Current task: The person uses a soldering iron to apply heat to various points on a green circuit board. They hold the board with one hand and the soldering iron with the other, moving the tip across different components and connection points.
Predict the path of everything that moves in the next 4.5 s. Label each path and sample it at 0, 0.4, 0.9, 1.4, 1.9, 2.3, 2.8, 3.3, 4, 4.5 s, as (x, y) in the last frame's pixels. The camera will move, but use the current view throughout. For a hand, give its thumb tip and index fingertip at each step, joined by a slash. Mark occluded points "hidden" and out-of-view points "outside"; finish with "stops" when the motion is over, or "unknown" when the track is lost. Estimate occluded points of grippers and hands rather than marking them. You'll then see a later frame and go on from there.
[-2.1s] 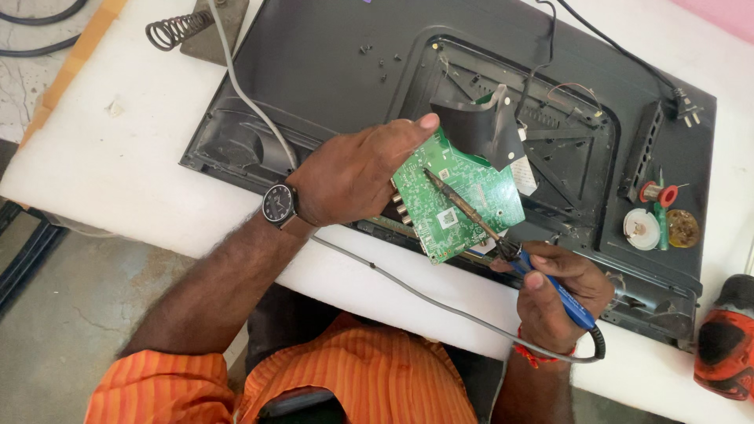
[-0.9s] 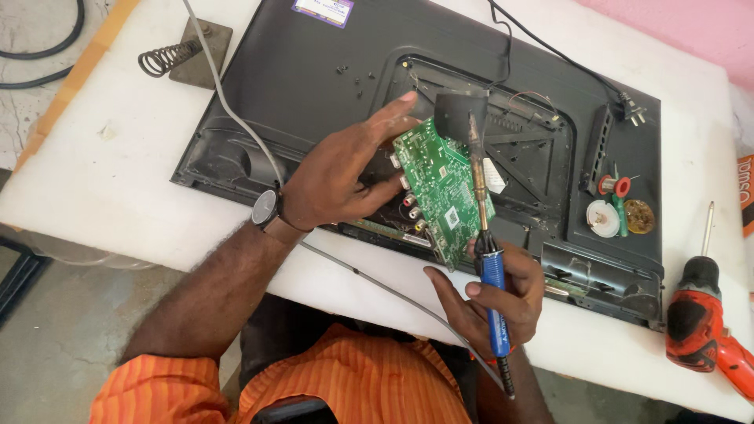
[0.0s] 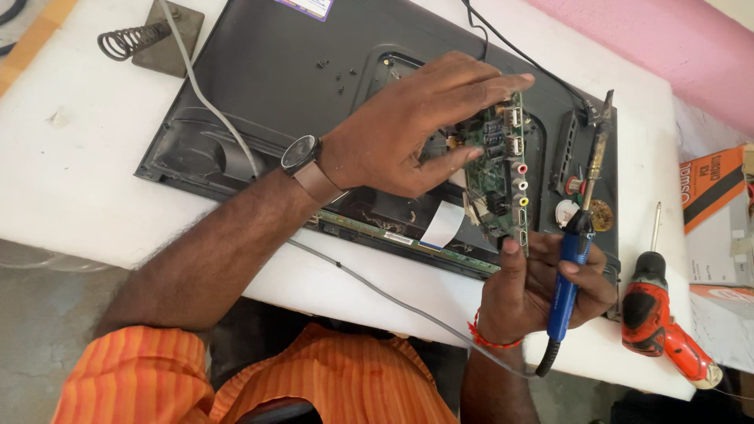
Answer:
green circuit board: (500, 172) (497, 170) (499, 172) (493, 171) (447, 168) (428, 164) (408, 162) (406, 162) (402, 161) (402, 149)
blue-handled soldering iron: (581, 224) (584, 220) (585, 222) (577, 223) (515, 222) (494, 218) (484, 213) (469, 210) (464, 212) (468, 201)
left hand: (470, 156)/(514, 84) (481, 168)/(516, 88) (488, 166)/(534, 88) (481, 152)/(503, 99) (434, 143)/(444, 85) (406, 134)/(414, 79) (378, 142)/(395, 119) (374, 149)/(394, 122) (369, 147)/(388, 120) (371, 127)/(394, 102)
right hand: (515, 240)/(569, 270) (518, 238)/(572, 266) (520, 239)/(571, 268) (511, 243)/(572, 271) (449, 250)/(502, 256) (527, 288)/(498, 256) (515, 242)/(502, 222) (505, 236)/(491, 218) (493, 237)/(483, 221) (495, 225)/(490, 210)

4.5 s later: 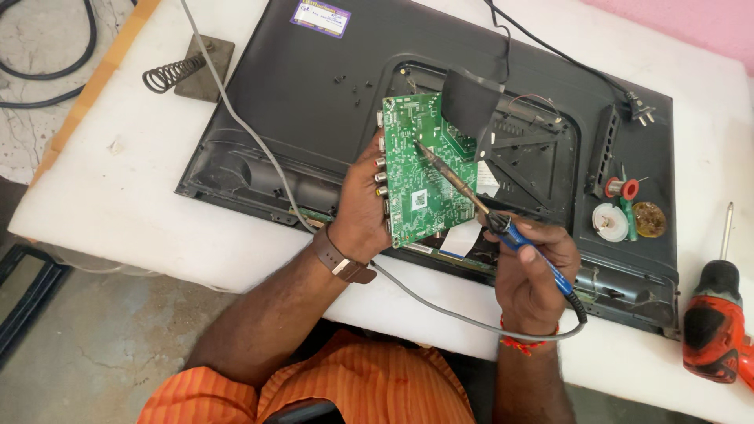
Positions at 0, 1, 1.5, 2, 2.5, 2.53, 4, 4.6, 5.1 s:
left hand: (395, 149)/(418, 124) (393, 149)/(421, 133) (382, 135)/(415, 138) (347, 125)/(415, 124) (361, 122)/(426, 125) (361, 122)/(426, 125) (362, 129)/(429, 128) stops
right hand: (527, 249)/(522, 232) (515, 247)/(508, 229) (512, 245)/(508, 229) (511, 246)/(506, 226) (514, 247)/(507, 232) (514, 247)/(507, 232) (514, 254)/(509, 236) (512, 251)/(507, 234) (513, 248)/(505, 232)

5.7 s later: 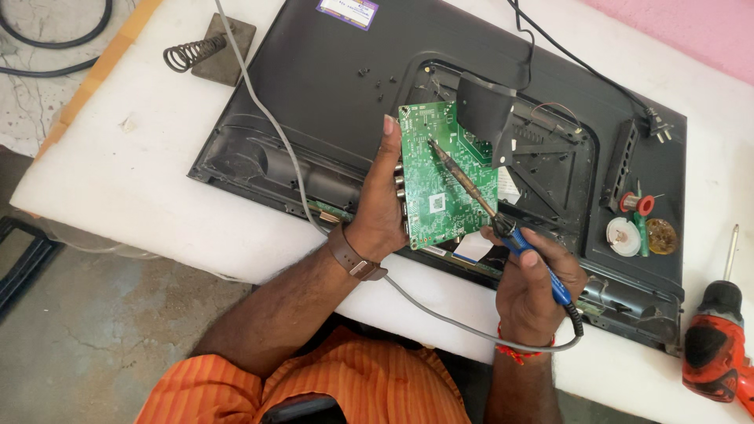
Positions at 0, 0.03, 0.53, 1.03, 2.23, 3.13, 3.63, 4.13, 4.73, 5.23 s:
green circuit board: (445, 175) (445, 174) (444, 173) (441, 173) (485, 182) (557, 221) (540, 221) (532, 217) stops
blue-handled soldering iron: (504, 227) (504, 226) (504, 226) (503, 226) (573, 239) (692, 296) (646, 302) (649, 322) (556, 303) (543, 296)
small black capacitor: hidden hidden hidden hidden (476, 144) (536, 185) (539, 257) (541, 296) (483, 297) (473, 298)
left hand: (385, 122)/(458, 128) (385, 122)/(458, 128) (399, 131)/(448, 131) (399, 136)/(437, 136) (458, 144)/(473, 147) (529, 185)/(543, 183) (530, 264)/(538, 253) (531, 302)/(540, 288) (467, 293)/(477, 291) (459, 296)/(471, 291)
right hand: (531, 256)/(524, 237) (531, 256)/(524, 237) (532, 256)/(523, 238) (531, 256)/(524, 235) (460, 271)/(538, 288) (587, 298)/(651, 327) (559, 297)/(616, 328) (566, 312)/(619, 345) (482, 315)/(538, 340) (475, 309)/(522, 332)

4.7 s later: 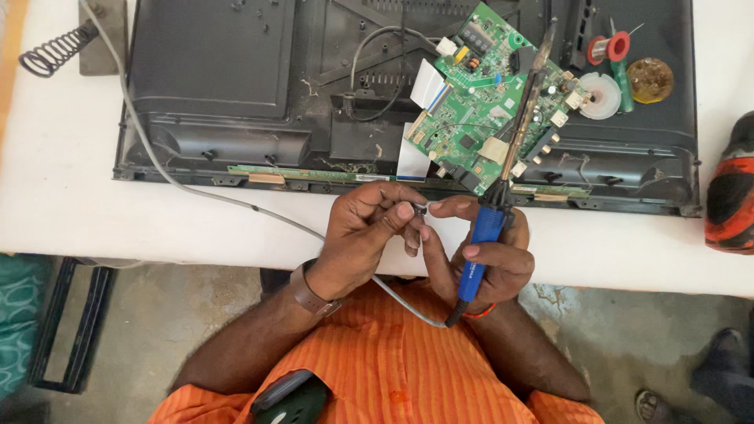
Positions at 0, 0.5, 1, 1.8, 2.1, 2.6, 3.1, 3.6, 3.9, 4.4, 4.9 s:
blue-handled soldering iron: (497, 196) (487, 191) (476, 193) (468, 191) (466, 191) (464, 193) (463, 198) (463, 200) (463, 201) (459, 203) (455, 203)
small black capacitor: (419, 210) (414, 213) (410, 214) (407, 216) stops
left hand: (404, 210)/(419, 205) (400, 215)/(415, 206) (395, 218)/(407, 209) (394, 212)/(400, 222) (394, 212)/(400, 225) (391, 213)/(399, 224) (392, 215)/(400, 222) (388, 214)/(398, 223) (383, 209)/(396, 230) (386, 216)/(398, 226) (392, 220)/(400, 231)
right hand: (424, 229)/(475, 241) (422, 224)/(463, 236) (414, 226)/(454, 239) (413, 225)/(450, 237) (412, 224)/(449, 236) (412, 226)/(447, 238) (410, 231)/(444, 241) (409, 230)/(443, 241) (409, 230)/(445, 242) (405, 229)/(441, 241) (404, 231)/(438, 243)

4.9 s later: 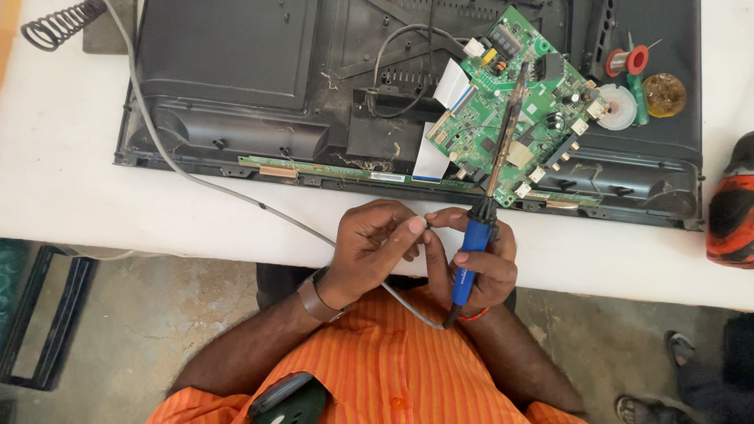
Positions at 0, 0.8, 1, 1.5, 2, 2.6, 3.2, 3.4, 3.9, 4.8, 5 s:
blue-handled soldering iron: (483, 211) (482, 215) (481, 216) (482, 218) (484, 218) (481, 217) (493, 227) (516, 236) (630, 260) (622, 256) (606, 253)
small black capacitor: (426, 224) (422, 225) (423, 225) (424, 228) (421, 227) (424, 227) (411, 228) (394, 238) hidden hidden hidden
left hand: (415, 224)/(421, 236) (409, 217)/(421, 235) (411, 218)/(422, 234) (413, 219)/(421, 236) (405, 215)/(416, 238) (411, 225)/(419, 236) (416, 236)/(417, 222) (408, 237)/(406, 226) (269, 218)/(259, 204) (101, 153)/(90, 152) (46, 124)/(35, 112)
right hand: (427, 236)/(465, 251) (427, 238)/(464, 253) (427, 239)/(464, 252) (427, 239)/(462, 252) (426, 240)/(465, 252) (424, 241)/(462, 250) (434, 249)/(474, 263) (448, 256)/(491, 275) (537, 265)/(586, 286) (550, 255)/(584, 265) (522, 250)/(514, 243)

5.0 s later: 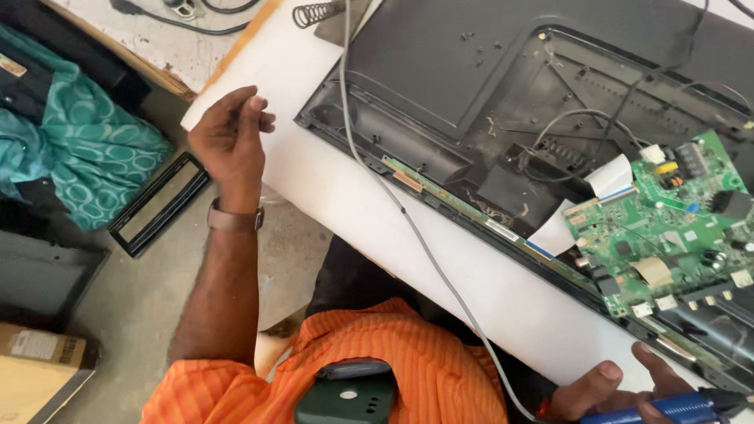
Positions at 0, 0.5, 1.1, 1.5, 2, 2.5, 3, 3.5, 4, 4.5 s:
blue-handled soldering iron: (713, 406) (684, 370) (680, 380) (671, 378) (685, 388) (699, 397) (701, 394) (698, 391) (696, 393) (701, 383)
small black capacitor: hidden hidden (268, 57) (258, 65) stops
left hand: (258, 100)/(255, 90) (254, 52)/(250, 51) (242, 51)/(236, 34) (260, 73)/(256, 59) (261, 70)/(253, 64) (245, 64)/(255, 61) (250, 68)/(251, 62) (242, 69)/(251, 60) (232, 72)/(242, 55) (238, 97)/(234, 70)
right hand: (603, 360)/(598, 348) (600, 344)/(632, 341) (596, 337)/(622, 325) (598, 352)/(617, 337) (603, 357)/(625, 366) (605, 360)/(633, 364) (602, 363)/(652, 374) (602, 356)/(638, 363) (601, 361)/(638, 371) (606, 360)/(680, 394)

